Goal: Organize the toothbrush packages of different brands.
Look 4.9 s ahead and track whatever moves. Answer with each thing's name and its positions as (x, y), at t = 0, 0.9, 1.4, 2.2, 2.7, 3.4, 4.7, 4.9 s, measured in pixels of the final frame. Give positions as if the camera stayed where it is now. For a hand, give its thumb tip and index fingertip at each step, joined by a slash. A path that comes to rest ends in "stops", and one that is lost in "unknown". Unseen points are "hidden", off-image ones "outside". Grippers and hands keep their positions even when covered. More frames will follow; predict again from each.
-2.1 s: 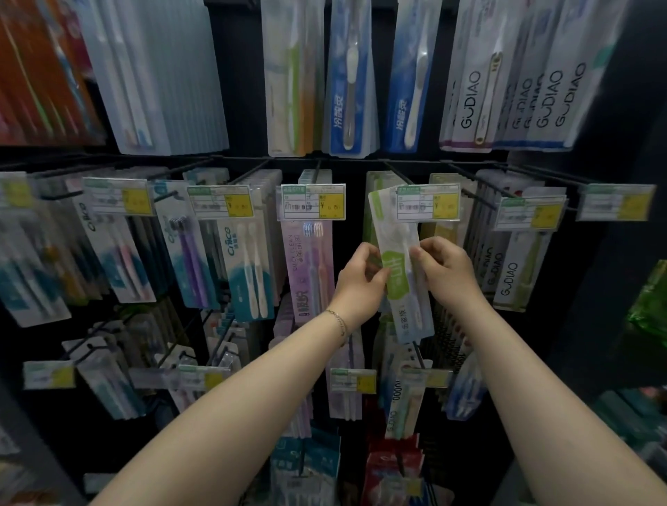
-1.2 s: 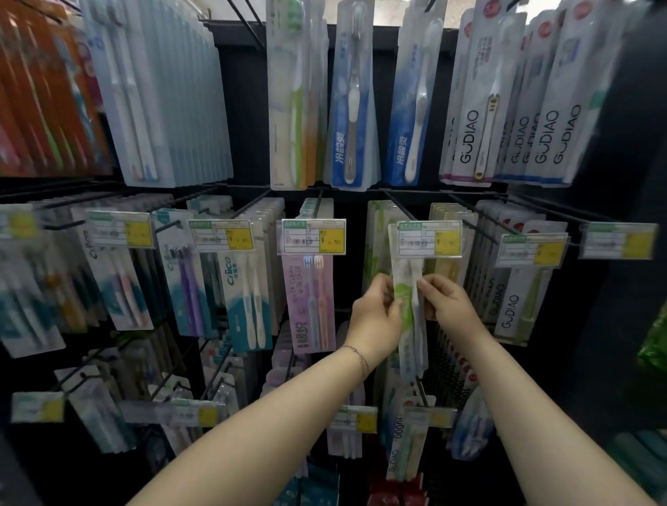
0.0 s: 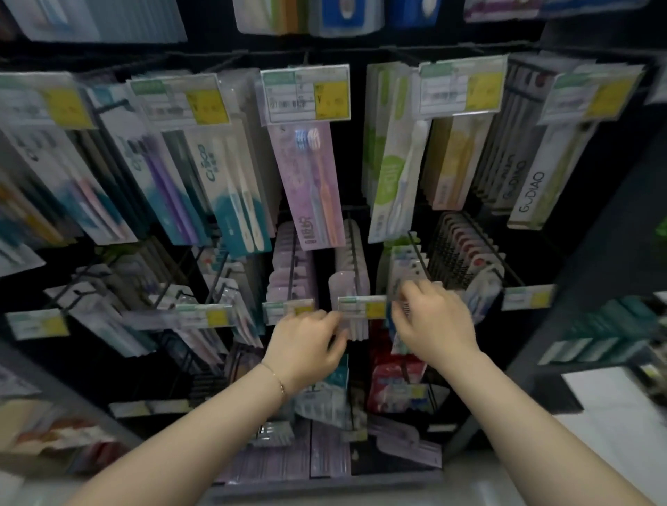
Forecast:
lilac toothbrush pack: (349, 303) (349, 303) (350, 306) (342, 349) (299, 355) (300, 339) (281, 320) (281, 320)
left hand: (344, 331)/(329, 339) (334, 334)/(330, 319) (337, 322)/(337, 319) (339, 363)/(339, 362) (294, 363)/(297, 363) (293, 344)/(296, 338) (180, 363)/(180, 362) (197, 375)/(195, 377)
right hand: (398, 306)/(407, 303) (366, 330)/(373, 321) (370, 324)/(361, 325) (360, 346)/(360, 352) (320, 348)/(319, 355) (328, 344)/(321, 339) (229, 344)/(236, 333) (235, 336)/(245, 338)

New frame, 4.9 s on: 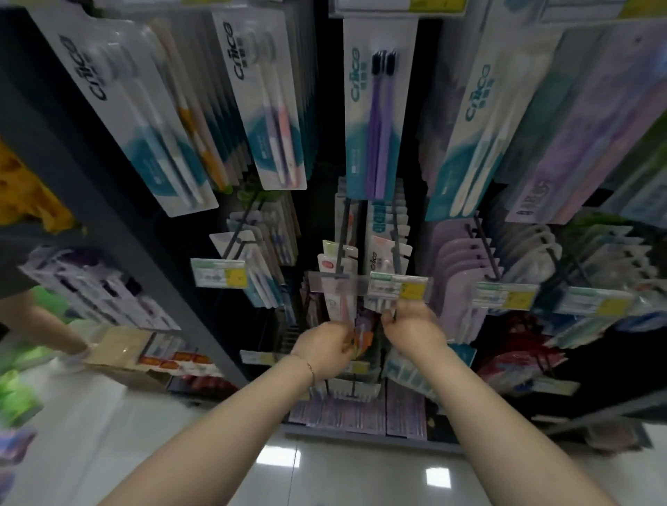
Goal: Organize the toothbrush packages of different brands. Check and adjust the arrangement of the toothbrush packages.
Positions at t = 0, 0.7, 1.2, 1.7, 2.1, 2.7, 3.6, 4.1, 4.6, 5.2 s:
Cnice pack with pink and purple toothbrushes: (380, 271) (383, 275) (384, 281) (386, 313) (402, 341) (399, 318) (202, 193) (168, 153) (189, 138) (165, 141)
left hand: (352, 343)/(346, 344) (382, 302)/(384, 309) (384, 303)/(388, 305) (378, 329)/(377, 328) (387, 350)/(382, 345) (380, 331)/(381, 329) (173, 203)/(175, 199) (135, 150)/(143, 142) (149, 127)/(153, 117) (109, 138)/(124, 150)
right hand: (390, 307)/(394, 309) (400, 300)/(402, 281) (395, 278)/(389, 276) (401, 308)/(394, 311) (401, 358)/(401, 337) (406, 332)/(408, 317) (193, 186)/(177, 151) (146, 118)/(133, 73) (168, 99)/(159, 88) (188, 106)/(166, 105)

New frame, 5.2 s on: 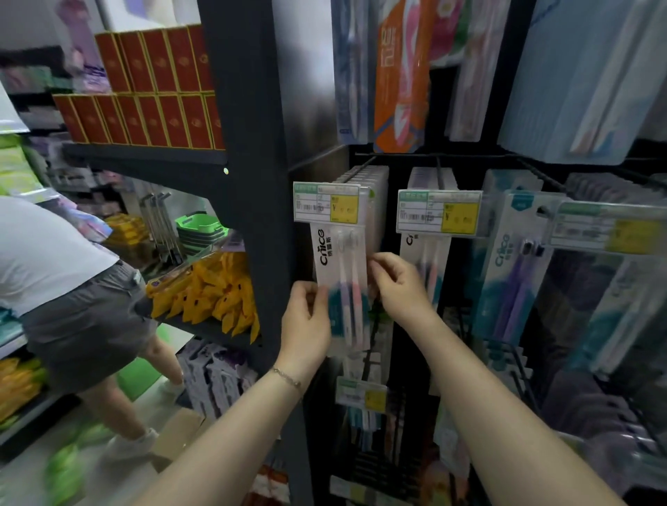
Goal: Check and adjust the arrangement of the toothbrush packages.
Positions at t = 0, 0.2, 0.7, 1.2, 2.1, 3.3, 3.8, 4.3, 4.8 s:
Cnice pack with pink and purple toothbrushes: (342, 280) (343, 291) (340, 284) (336, 279) (341, 277) (349, 276) (342, 265) stops
Cnice pack with two pale toothbrushes: hidden hidden (373, 275) (385, 294) (398, 290) (371, 272) hidden hidden hidden
left hand: (321, 282)/(325, 289) (317, 287)/(322, 292) (322, 286)/(328, 301) (324, 297)/(318, 295) (322, 291)/(332, 308) (344, 294)/(329, 290) (373, 298)/(338, 279) (366, 302)/(338, 280) (371, 300)/(336, 281)
right hand: (369, 260)/(359, 261) (356, 272)/(350, 265) (371, 258)/(366, 263) (399, 285)/(395, 295) (414, 284)/(407, 289) (375, 269)/(370, 273) (370, 281)/(355, 274) (359, 258)/(365, 253) (380, 242)/(372, 251)

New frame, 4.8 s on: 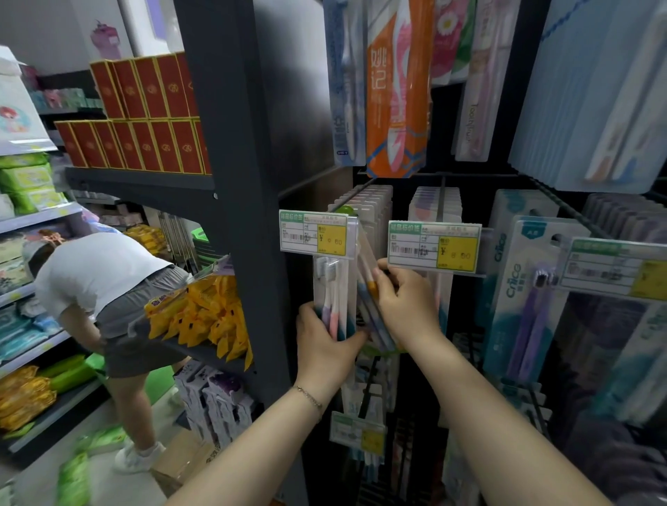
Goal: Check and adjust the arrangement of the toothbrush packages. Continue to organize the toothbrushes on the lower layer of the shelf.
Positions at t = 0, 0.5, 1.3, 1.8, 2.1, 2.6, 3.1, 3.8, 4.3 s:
green Allfix three-toothbrush pack: (374, 292) (382, 289) (383, 289) (368, 282) (367, 298) (400, 324) (424, 359) (484, 397) (631, 480)
left hand: (369, 330)/(333, 308) (371, 326)/(334, 307) (370, 327)/(332, 307) (370, 329)/(334, 307) (370, 330)/(331, 308) (379, 325)/(337, 301) (387, 332)/(331, 296) (428, 411)/(417, 378) outside/(570, 494)
right hand: (378, 268)/(371, 276) (395, 265)/(389, 290) (405, 262)/(405, 284) (378, 282)/(378, 281) (381, 290)/(378, 291) (424, 346)/(426, 342) (448, 384)/(451, 373) (522, 420)/(514, 410) outside

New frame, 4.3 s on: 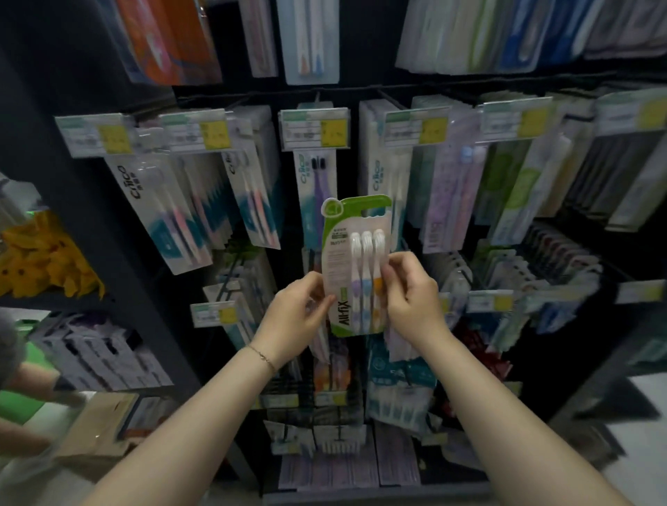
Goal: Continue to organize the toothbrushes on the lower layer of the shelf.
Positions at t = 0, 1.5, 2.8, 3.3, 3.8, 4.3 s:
green Allfix three-toothbrush pack: (356, 266) (331, 355) (242, 345) (246, 337) stops
left hand: (334, 295)/(334, 289) (312, 365)/(315, 371) (228, 349)/(237, 351) (234, 344)/(242, 344) (241, 342)/(250, 342) (234, 343)/(241, 343)
right hand: (383, 266)/(378, 272) (351, 350)/(350, 358) (253, 330)/(250, 331) (258, 323)/(254, 326) (263, 320)/(260, 324) (259, 322)/(257, 329)

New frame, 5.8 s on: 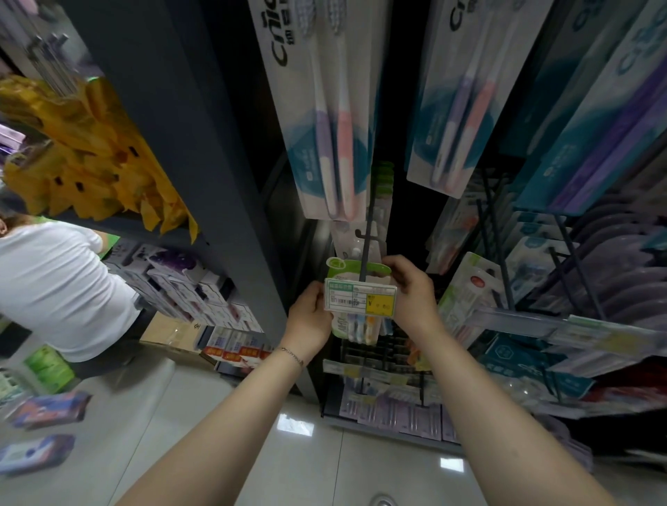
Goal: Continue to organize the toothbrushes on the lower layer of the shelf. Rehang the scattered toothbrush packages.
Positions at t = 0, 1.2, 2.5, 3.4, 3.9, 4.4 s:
Cnice pack with white and lavender toothbrushes: (356, 242) (400, 331) (571, 384) outside outside outside
left hand: (332, 299)/(338, 295) (357, 347)/(362, 347) (555, 387)/(548, 388) outside outside outside
right hand: (374, 277)/(371, 269) (417, 331)/(414, 333) (623, 392)/(617, 390) outside outside outside

